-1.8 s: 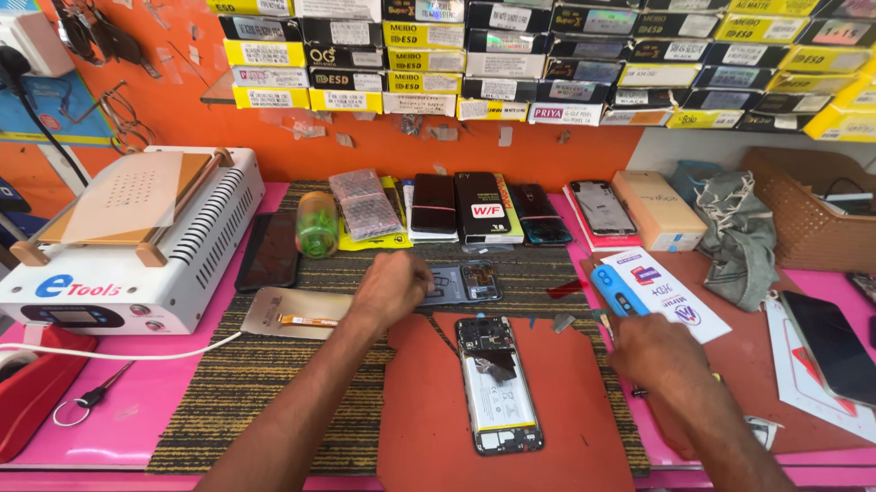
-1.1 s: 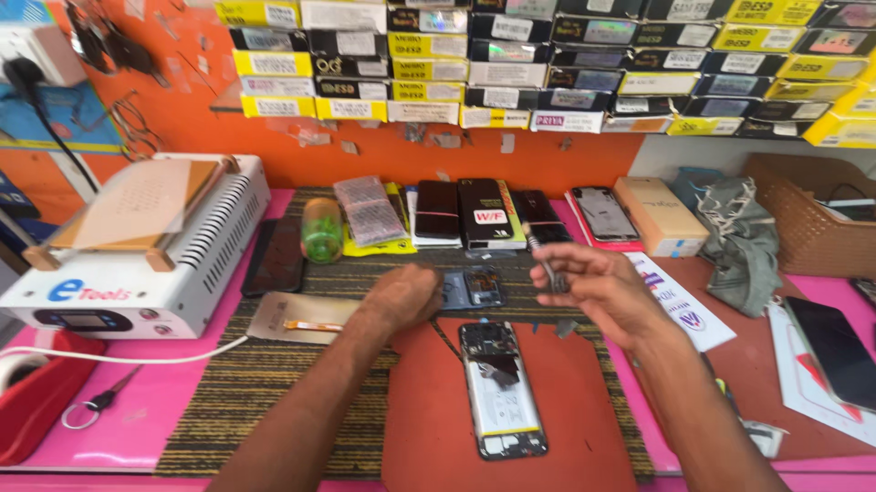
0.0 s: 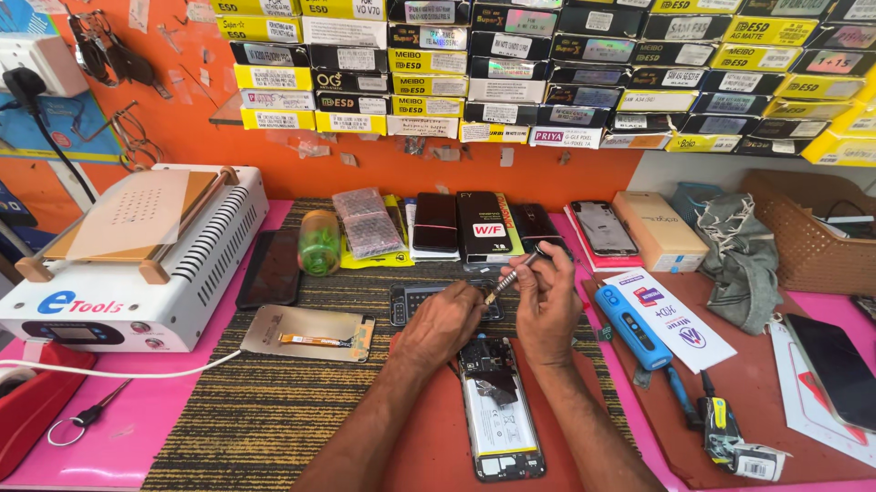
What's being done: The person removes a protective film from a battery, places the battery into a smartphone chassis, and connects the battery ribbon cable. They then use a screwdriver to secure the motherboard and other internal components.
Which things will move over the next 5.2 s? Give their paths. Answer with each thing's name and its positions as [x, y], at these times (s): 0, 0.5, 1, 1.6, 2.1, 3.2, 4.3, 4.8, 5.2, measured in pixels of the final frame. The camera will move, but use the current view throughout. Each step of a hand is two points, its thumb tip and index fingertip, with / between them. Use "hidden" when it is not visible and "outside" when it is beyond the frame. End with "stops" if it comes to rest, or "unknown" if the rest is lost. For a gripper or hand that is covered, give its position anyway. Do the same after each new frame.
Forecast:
silver precision screwdriver: [515, 273] [521, 283] [515, 291] [513, 297] [509, 298] [510, 305] [508, 308] [532, 293] [528, 293]
left hand: [484, 308]/[477, 303] [492, 320]/[485, 318] [477, 328]/[490, 329] [473, 335]/[488, 339] [473, 337]/[488, 337] [441, 301]/[443, 299] [434, 301]/[438, 298] [437, 312]/[437, 307] [454, 310]/[440, 303]
right hand: [522, 267]/[543, 243] [510, 288]/[548, 245] [504, 304]/[528, 260] [502, 310]/[523, 264] [504, 311]/[521, 265] [503, 313]/[522, 274] [501, 307]/[520, 267] [529, 294]/[562, 257] [524, 295]/[556, 258]

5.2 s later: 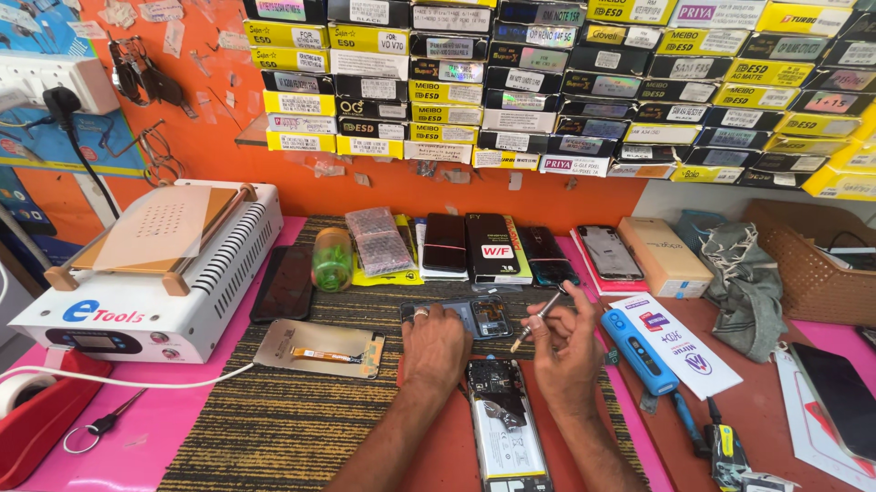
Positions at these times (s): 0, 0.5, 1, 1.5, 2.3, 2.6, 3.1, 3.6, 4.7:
silver precision screwdriver: [539, 316] [538, 315] [541, 314] [532, 318] [516, 323] [515, 330] [515, 326] [512, 325] [524, 318]
left hand: [465, 330]/[451, 322] [486, 339]/[491, 336] [502, 345]/[491, 343] [494, 355]/[495, 355] [468, 338]/[484, 333] [435, 323]/[439, 313] [444, 330]/[445, 328] [449, 319]/[439, 311] [489, 353]/[483, 352]
right hand: [535, 318]/[567, 282] [535, 317]/[570, 284] [540, 315]/[577, 283] [524, 322]/[559, 286] [504, 333]/[532, 288] [499, 332]/[534, 289] [502, 332]/[533, 292] [507, 332]/[528, 292] [517, 324]/[554, 290]

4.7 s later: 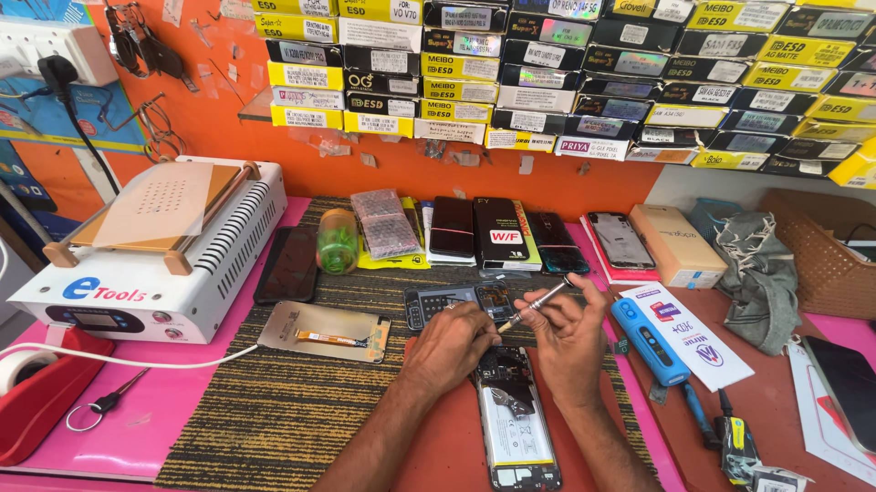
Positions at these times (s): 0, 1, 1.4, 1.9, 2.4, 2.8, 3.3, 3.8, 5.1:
silver precision screwdriver: [534, 305] [510, 312] [508, 311] [505, 312] [504, 313] [505, 313] [521, 306] [526, 306] [495, 315]
left hand: [496, 339]/[490, 337] [464, 334]/[482, 340] [466, 342]/[485, 341] [470, 342]/[486, 342] [468, 338]/[489, 341] [464, 336]/[487, 339] [491, 346]/[485, 340] [496, 346]/[488, 342] [464, 330]/[474, 337]
right hand: [527, 311]/[567, 276] [502, 320]/[530, 281] [501, 319]/[528, 279] [499, 326]/[525, 284] [496, 326]/[524, 283] [501, 321]/[529, 281] [517, 315]/[555, 273] [522, 312]/[558, 272] [489, 327]/[514, 283]

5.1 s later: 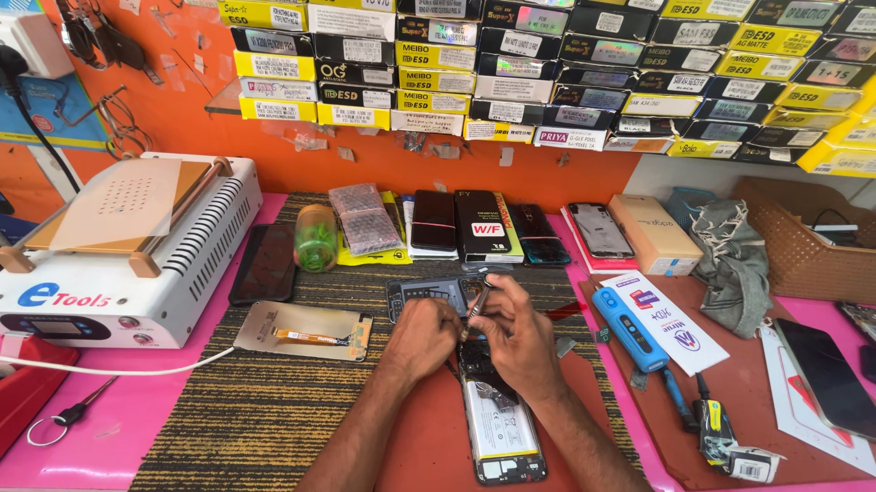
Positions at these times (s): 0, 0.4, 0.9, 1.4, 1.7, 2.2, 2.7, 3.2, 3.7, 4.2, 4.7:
silver precision screwdriver: [476, 307] [477, 303] [473, 304] [476, 305] [479, 303] [477, 305] [488, 291] [488, 286] [507, 288] [508, 292] [499, 298]
left hand: [447, 324]/[457, 330] [421, 302]/[428, 289] [451, 314]/[451, 307] [459, 316]/[460, 308] [462, 315]/[456, 316] [460, 327]/[456, 322] [433, 291]/[436, 288] [439, 303]/[448, 297] [477, 326]/[465, 317] [483, 340]/[463, 329] [483, 341]/[466, 331]
right hand: [471, 320]/[494, 275] [471, 315]/[493, 269] [464, 314]/[488, 270] [466, 316]/[487, 271] [473, 312]/[493, 271] [472, 315]/[491, 277] [484, 293]/[507, 257] [483, 288]/[511, 255] [507, 288]/[541, 256] [502, 295]/[536, 259] [496, 308]/[526, 264]

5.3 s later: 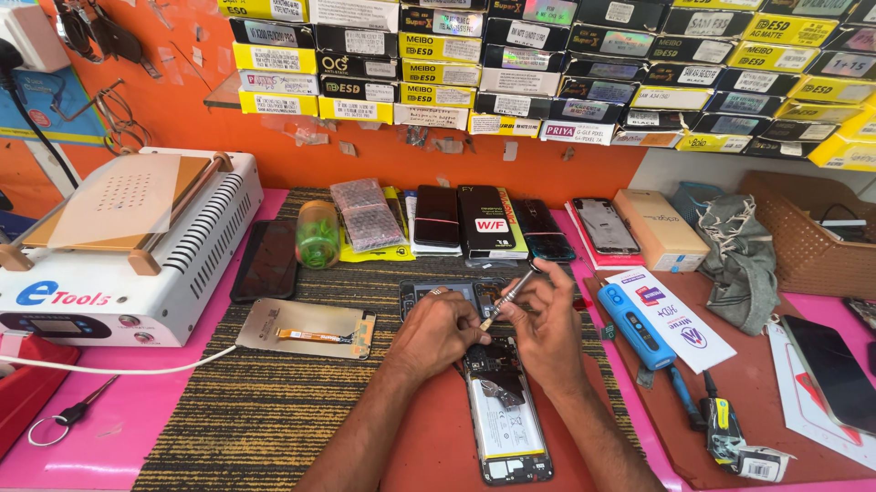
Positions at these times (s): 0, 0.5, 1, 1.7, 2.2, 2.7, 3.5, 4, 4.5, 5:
silver precision screwdriver: [508, 297] [522, 293] [518, 294] [522, 324] [513, 332] [514, 336] [515, 336] [516, 334] [540, 317] [531, 319]
left hand: [488, 340]/[470, 333] [491, 333]/[475, 330] [492, 339]/[473, 332] [454, 309]/[465, 305] [451, 311]/[455, 307] [443, 307]/[445, 300] [465, 303]/[457, 304] [464, 295]/[452, 297] [494, 348]/[490, 344] [489, 350]/[486, 347]
right hand: [504, 305]/[539, 259] [517, 300]/[556, 259] [512, 301]/[549, 258] [515, 332]/[544, 282] [498, 342]/[530, 294] [492, 351]/[525, 302] [499, 342]/[533, 300] [510, 337]/[537, 296] [539, 321]/[580, 285] [525, 330]/[570, 289]

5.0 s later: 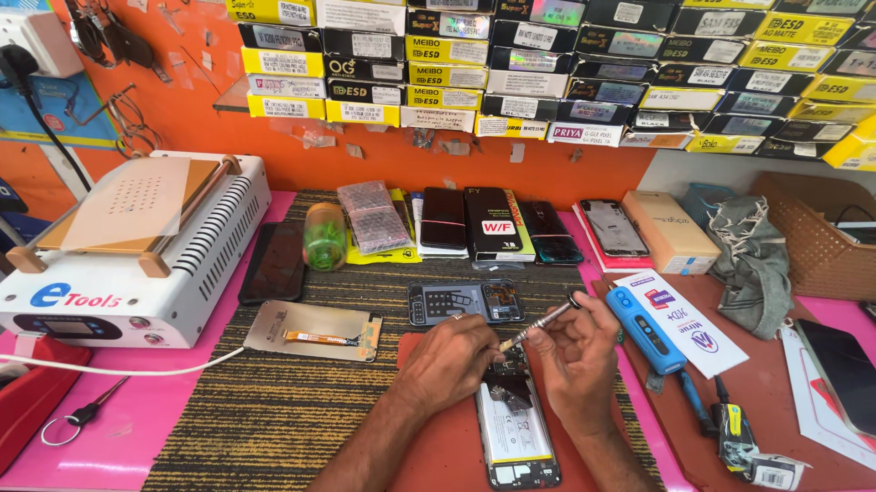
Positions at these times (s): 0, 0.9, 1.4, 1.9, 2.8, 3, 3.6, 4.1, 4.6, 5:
silver precision screwdriver: [539, 324] [505, 337] [505, 343] [497, 340] [492, 335] [488, 332] [491, 336] [514, 333] [545, 317] [558, 312]
left hand: [496, 355]/[494, 351] [473, 357]/[476, 364] [473, 356]/[472, 362] [461, 326]/[476, 328] [458, 314]/[474, 320] [458, 313]/[474, 321] [454, 314]/[471, 318] [463, 298]/[468, 293] [478, 295]/[478, 288] [510, 335]/[507, 334]
right hand: [533, 334]/[579, 294] [496, 355]/[527, 307] [497, 359]/[525, 315] [490, 360]/[516, 306] [475, 348]/[500, 302] [478, 345]/[499, 300] [479, 349]/[504, 307] [510, 337]/[546, 296] [541, 317]/[580, 284] [555, 312]/[599, 282]

